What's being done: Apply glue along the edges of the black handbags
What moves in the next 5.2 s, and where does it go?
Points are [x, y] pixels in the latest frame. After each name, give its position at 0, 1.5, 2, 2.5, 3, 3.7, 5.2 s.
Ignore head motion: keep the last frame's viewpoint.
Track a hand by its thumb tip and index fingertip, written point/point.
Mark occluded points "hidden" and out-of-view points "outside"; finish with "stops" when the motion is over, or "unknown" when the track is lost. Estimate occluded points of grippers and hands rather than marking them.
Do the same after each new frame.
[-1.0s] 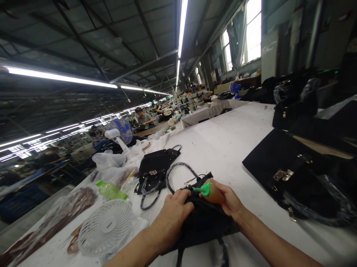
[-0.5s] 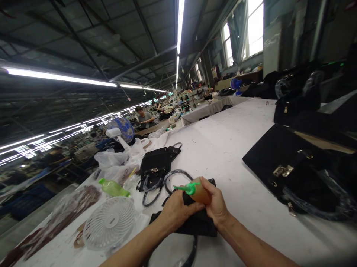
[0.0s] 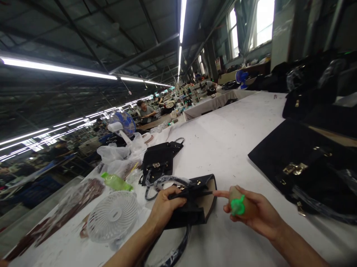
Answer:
glue bottle with green nozzle: [241, 205] [217, 204] [241, 211] [289, 225] [284, 227] [278, 227] [279, 227]
black handbag with wrapped handles: [187, 202] [192, 200] [190, 192] [189, 231] [195, 238] [197, 239] [199, 240]
left hand: [184, 201]/[182, 202] [192, 200]/[187, 195] [173, 183]/[184, 171] [196, 191]/[200, 195] [216, 200]/[214, 200] [219, 201]/[217, 200] [219, 201]/[218, 199]
right hand: [235, 188]/[227, 192] [213, 186]/[200, 186] [236, 190]/[218, 188] [294, 212]/[281, 209] [281, 223]/[283, 218] [272, 223]/[270, 220] [278, 230]/[275, 222]

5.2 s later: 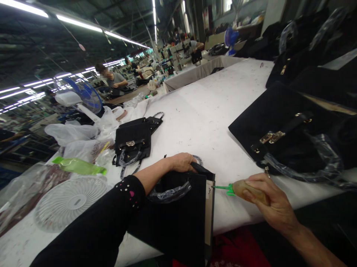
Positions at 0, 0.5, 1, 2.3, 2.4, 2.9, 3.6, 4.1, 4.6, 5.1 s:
glue bottle with green nozzle: [248, 192] [247, 200] [247, 217] [251, 241] [248, 253] [251, 247] [253, 241] [245, 195] [249, 195] [249, 194]
black handbag with wrapped handles: [176, 211] [175, 212] [177, 214] [176, 209] [176, 209] [174, 209] [173, 213] [179, 184] [178, 195] [177, 200]
left hand: [196, 174]/[195, 173] [196, 174]/[195, 173] [197, 174]/[196, 173] [197, 172]/[196, 172] [196, 172]/[196, 172] [196, 171]/[195, 171] [191, 169]/[190, 170] [170, 160]/[181, 158] [172, 182]/[185, 171] [174, 185]/[184, 174]
right hand: [247, 194]/[245, 189] [246, 202]/[244, 197] [245, 214]/[242, 210] [252, 248]/[246, 242] [252, 254]/[244, 246] [249, 241]/[250, 247] [248, 233]/[250, 244] [243, 197]/[242, 190] stops

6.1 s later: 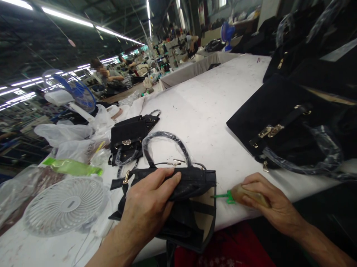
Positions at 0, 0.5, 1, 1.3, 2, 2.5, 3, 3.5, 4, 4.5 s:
glue bottle with green nozzle: [248, 197] [247, 202] [249, 210] [252, 212] [258, 208] [257, 209] [255, 218] [258, 223] [258, 223] [260, 230]
black handbag with wrapped handles: [174, 204] [173, 211] [173, 218] [172, 223] stops
left hand: [170, 187]/[181, 176] [166, 194]/[180, 179] [164, 210]/[175, 193] [164, 220]/[174, 202] [162, 226]/[172, 205] [164, 226]/[173, 207] [163, 228]/[172, 210] [163, 224]/[172, 207] stops
right hand: [246, 197]/[242, 192] [243, 198]/[241, 196] [247, 212]/[242, 208] [249, 213]/[245, 211] [253, 210]/[249, 203] [254, 208]/[251, 205] [254, 219]/[252, 218] [255, 218]/[252, 216] [254, 216]/[251, 214] [263, 236]/[258, 230]

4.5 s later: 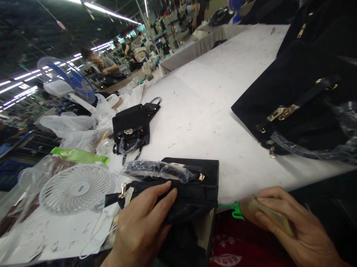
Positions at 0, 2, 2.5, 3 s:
glue bottle with green nozzle: [262, 214] hidden hidden [268, 222]

